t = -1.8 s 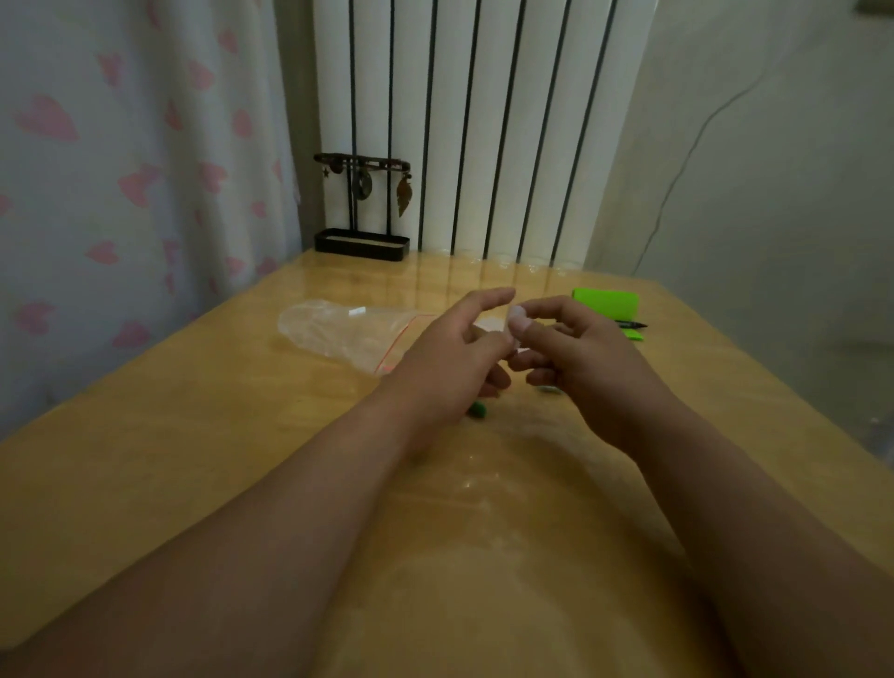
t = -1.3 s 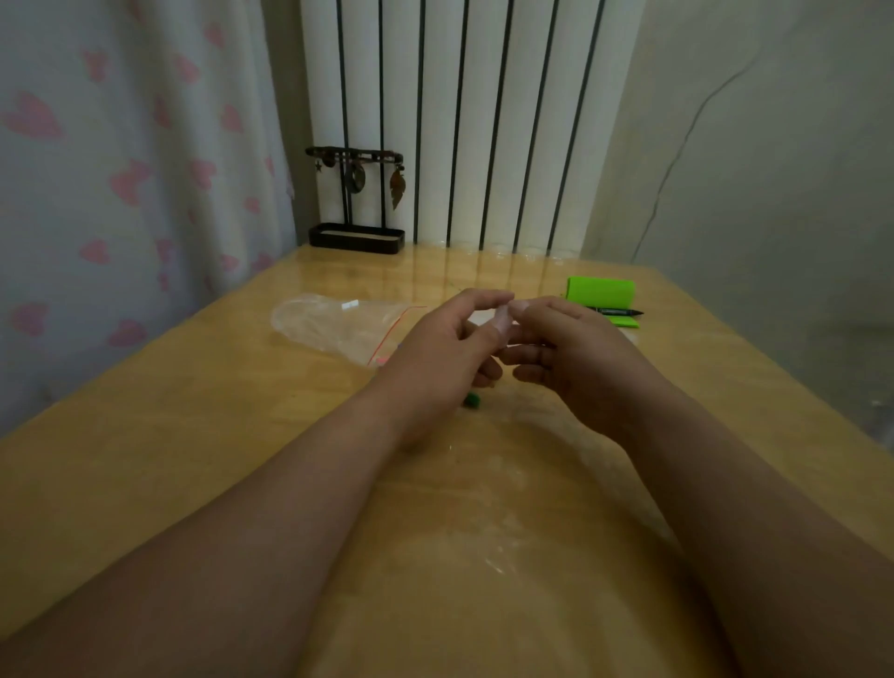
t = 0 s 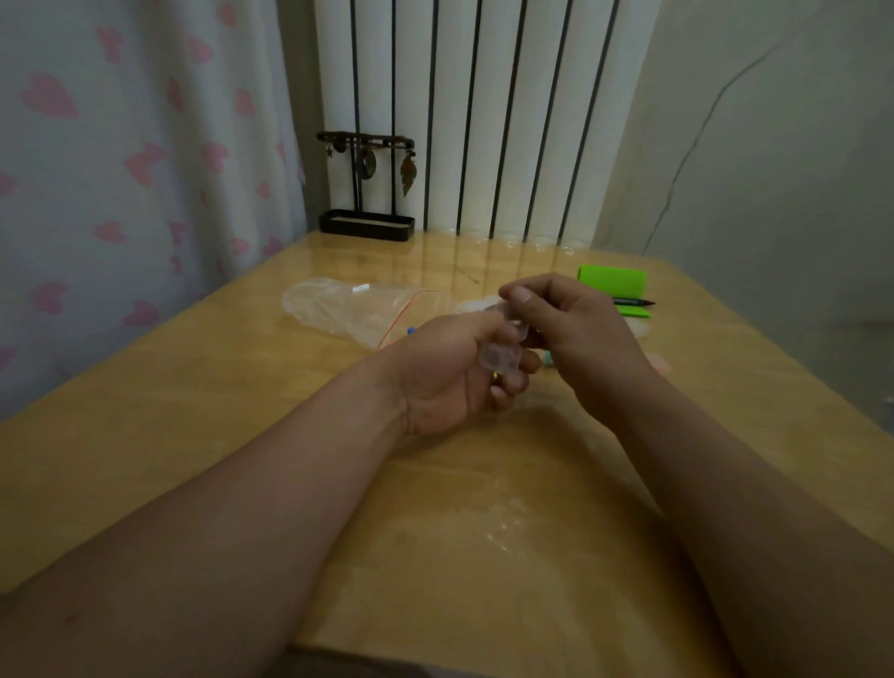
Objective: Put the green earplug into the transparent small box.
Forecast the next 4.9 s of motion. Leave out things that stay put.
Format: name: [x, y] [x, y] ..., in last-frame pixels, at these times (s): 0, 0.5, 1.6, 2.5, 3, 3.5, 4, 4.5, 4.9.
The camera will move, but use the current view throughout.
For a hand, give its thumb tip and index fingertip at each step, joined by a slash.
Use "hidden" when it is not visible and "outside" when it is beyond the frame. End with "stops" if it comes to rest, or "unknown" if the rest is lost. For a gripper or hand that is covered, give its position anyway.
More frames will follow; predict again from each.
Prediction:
small transparent hinged box: [501, 350] [403, 283] [448, 308] [457, 311] [421, 283] [423, 285] [466, 325] stops
green earplug: hidden [477, 382] [501, 323] [457, 322] [422, 293] [426, 296] [467, 333] stops
green earplug: [479, 384] [479, 384] [479, 384] [448, 387] [432, 388] [459, 344] [464, 311] [469, 324] [468, 327]
left hand: [519, 340]/[545, 337] [398, 244]/[437, 264] [437, 271]/[479, 295] [436, 272]/[487, 290] [403, 259]/[443, 264] [403, 262]/[450, 267] [447, 290]/[496, 308] [448, 290]/[496, 306] [442, 282]/[503, 311]
right hand: [520, 296]/[508, 298] [492, 327]/[480, 325] [507, 322]/[508, 323] [496, 294]/[487, 289] [437, 376]/[423, 366] [465, 339]/[458, 338] [478, 309]/[470, 301] [512, 280]/[500, 274] [498, 276]/[478, 274]

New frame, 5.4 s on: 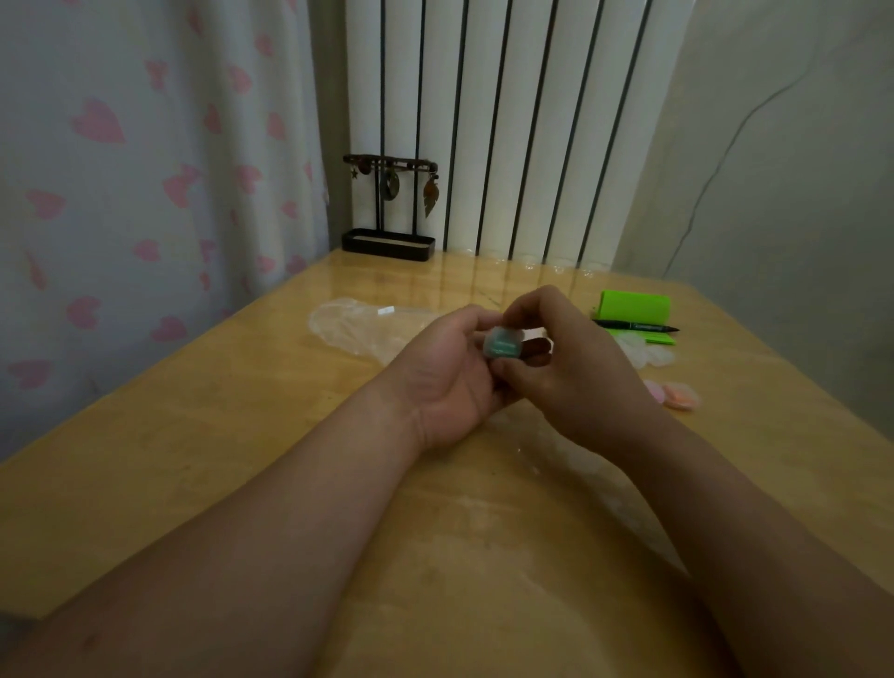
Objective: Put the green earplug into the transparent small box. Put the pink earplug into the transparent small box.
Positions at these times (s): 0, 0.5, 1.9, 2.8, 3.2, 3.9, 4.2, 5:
small transparent hinged box: [503, 344] [504, 355] [587, 404] stops
small transparent hinged box: hidden hidden hidden hidden hidden [548, 284] [518, 331] [519, 350]
green earplug: [503, 351] [502, 360] [584, 405] [589, 408] [589, 408] [589, 408] hidden hidden
green earplug: [504, 344] [505, 355] [584, 399] [589, 400] [589, 400] [589, 400] hidden hidden
left hand: [500, 320]/[532, 334] [511, 348]/[535, 340] [496, 311]/[511, 324] [432, 283]/[484, 305] [444, 284]/[487, 304] [494, 292]/[517, 317] [514, 316]/[519, 335] [527, 346]/[523, 330]
right hand: [497, 363]/[508, 321] [498, 369]/[506, 318] [578, 409]/[586, 388] [545, 344]/[548, 326] [538, 357]/[548, 342] [535, 286]/[539, 271] [509, 337]/[507, 307] [525, 323]/[524, 323]

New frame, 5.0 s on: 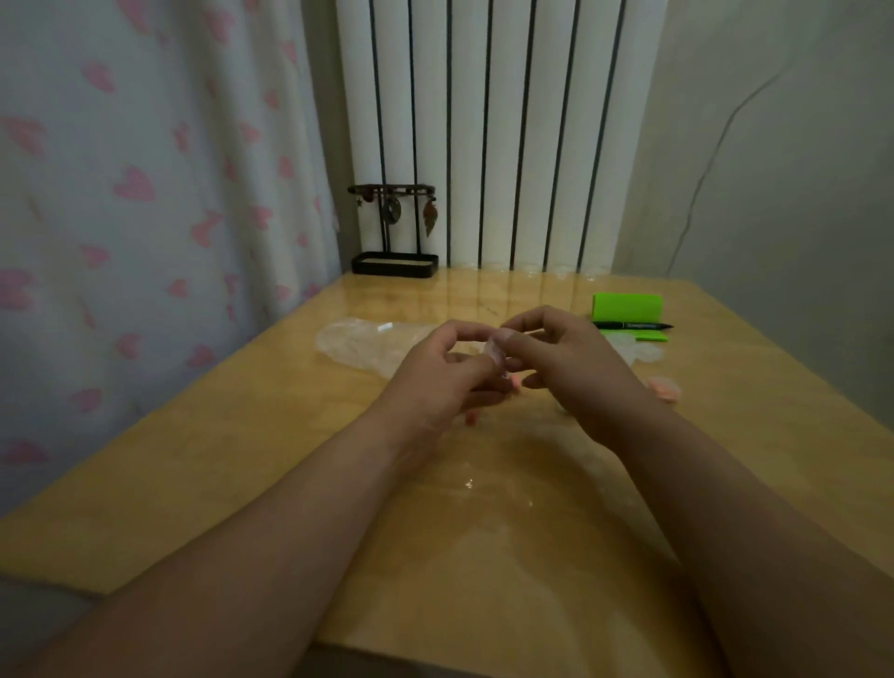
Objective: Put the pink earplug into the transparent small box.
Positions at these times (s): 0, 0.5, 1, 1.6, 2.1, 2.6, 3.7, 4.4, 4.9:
small transparent hinged box: [496, 355] [491, 368] [486, 359] [422, 365] [383, 367] [389, 369] [423, 376] [411, 366] [429, 371]
pink earplug: [471, 417] [471, 417] [471, 417] [471, 417] [471, 417] [471, 417] hidden [467, 415] [466, 348]
left hand: [502, 351]/[500, 337] [487, 363]/[494, 346] [462, 356]/[474, 340] [415, 318]/[460, 346] [372, 329]/[407, 349] [376, 328]/[413, 349] [409, 338]/[465, 359] [397, 329]/[440, 349] [413, 333]/[459, 360]
right hand: [499, 331]/[500, 331] [488, 349]/[497, 355] [510, 343]/[500, 344] [451, 299]/[437, 307] [501, 358]/[486, 350] [472, 379]/[473, 371] [421, 387]/[419, 377] [463, 392]/[477, 388] [467, 348]/[471, 340]

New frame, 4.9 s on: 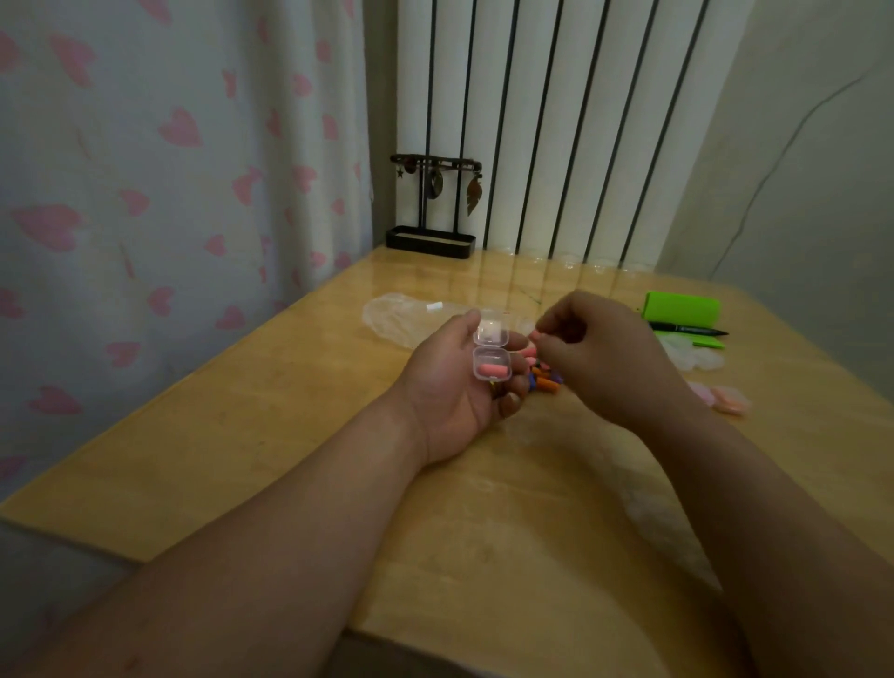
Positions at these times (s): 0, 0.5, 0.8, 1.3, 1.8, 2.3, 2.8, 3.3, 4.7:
small transparent hinged box: [492, 358] [489, 364] [495, 364] [484, 366] [509, 366] [506, 370] [579, 337] [666, 410] [671, 411]
pink earplug: [493, 370] [491, 374] [496, 375] [486, 373] [517, 362] [548, 351] [579, 340] [665, 414] [671, 416]
pink earplug: [535, 337] [489, 360] [494, 364] [484, 363] [517, 353] [549, 344] [579, 335] [668, 407] [669, 407]
left hand: [478, 316]/[525, 348] [481, 323]/[537, 351] [481, 322]/[525, 354] [475, 311]/[539, 345] [518, 355]/[535, 359] [519, 363]/[538, 360] [545, 354]/[556, 357] [543, 365]/[552, 370] [544, 285]/[571, 285]
right hand: [535, 337]/[540, 329] [487, 363]/[490, 356] [538, 319]/[526, 314] [491, 345]/[492, 337] [493, 378]/[504, 319] [500, 377]/[501, 333] [569, 349]/[576, 317] [665, 417]/[676, 397] [601, 346]/[635, 349]

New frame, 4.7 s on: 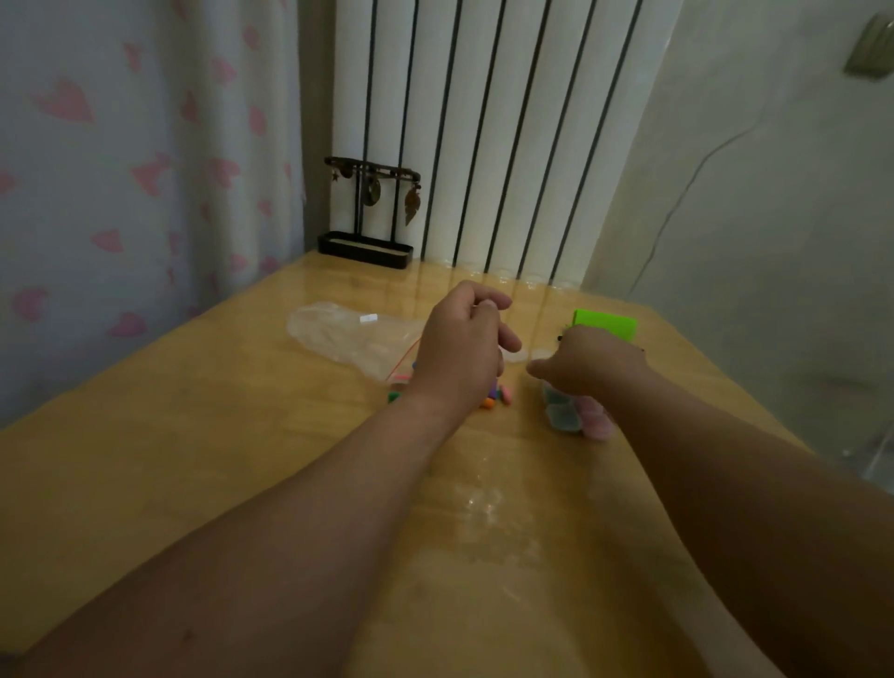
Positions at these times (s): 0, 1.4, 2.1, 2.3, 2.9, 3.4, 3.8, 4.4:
small transparent hinged box: hidden [510, 370] [498, 378] [515, 385] [440, 353] [412, 346] [417, 346] [426, 350]
left hand: [482, 303]/[507, 303] [518, 365]/[517, 343] [475, 363]/[499, 351] [497, 398]/[503, 384] [436, 311]/[475, 343] [405, 305]/[446, 327] [406, 306]/[448, 327] [414, 310]/[456, 335]
right hand: [534, 362]/[565, 365] [518, 349]/[510, 364] [518, 363]/[504, 366] [540, 364]/[523, 353] [539, 328]/[523, 335] [512, 364]/[498, 355] [525, 366]/[505, 353] [511, 383]/[509, 381]

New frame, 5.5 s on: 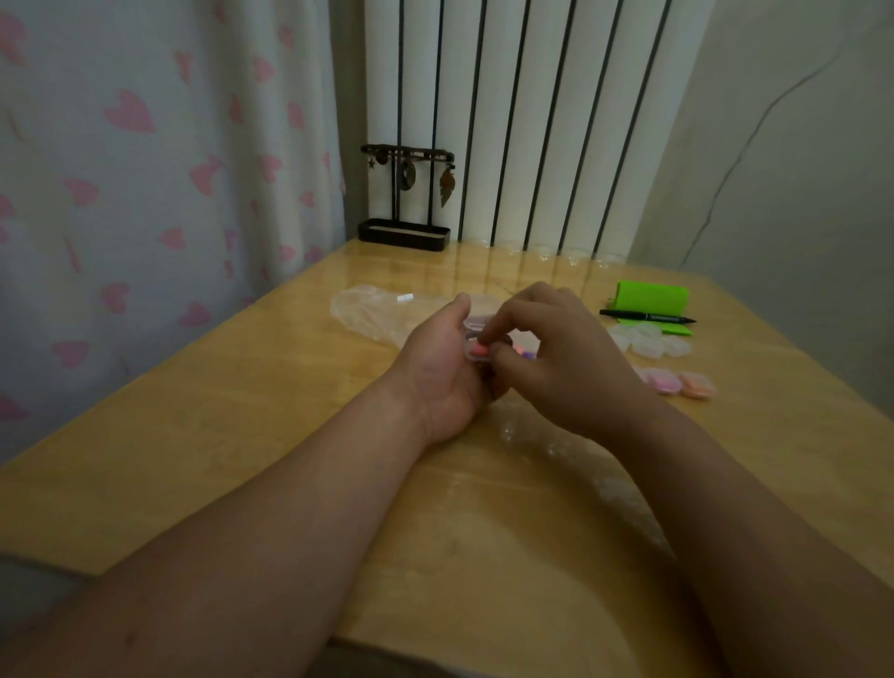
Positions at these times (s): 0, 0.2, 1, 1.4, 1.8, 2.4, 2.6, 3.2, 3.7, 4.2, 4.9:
small transparent hinged box: [479, 345] [470, 331] [459, 321] [483, 344] [481, 345] [488, 347] [485, 343] [493, 347] [502, 342] [587, 305] [676, 400]
pink earplug: [478, 350] [473, 340] [463, 331] [486, 352] [484, 352] [491, 358] [488, 356] hidden hidden [589, 309] [680, 406]
pink earplug: hidden hidden [510, 357] [527, 297] [483, 334] [491, 348] [488, 347] hidden hidden [587, 300] [676, 396]
left hand: [459, 292]/[503, 317] [449, 289]/[499, 314] [444, 284]/[485, 303] [467, 303]/[512, 329] [470, 302]/[515, 326] [470, 305]/[518, 333] [466, 299]/[520, 328] [506, 329]/[528, 329] [507, 331]/[529, 327] [542, 312]/[554, 321] [538, 311]/[550, 324]
right hand: [481, 348]/[481, 339] [546, 302]/[530, 295] [510, 347]/[517, 340] [529, 295]/[535, 287] [483, 336]/[485, 325] [537, 306]/[518, 300] [516, 294]/[495, 298] [486, 349]/[493, 294] [496, 356]/[495, 306] [576, 314]/[588, 284] [673, 407]/[676, 382]

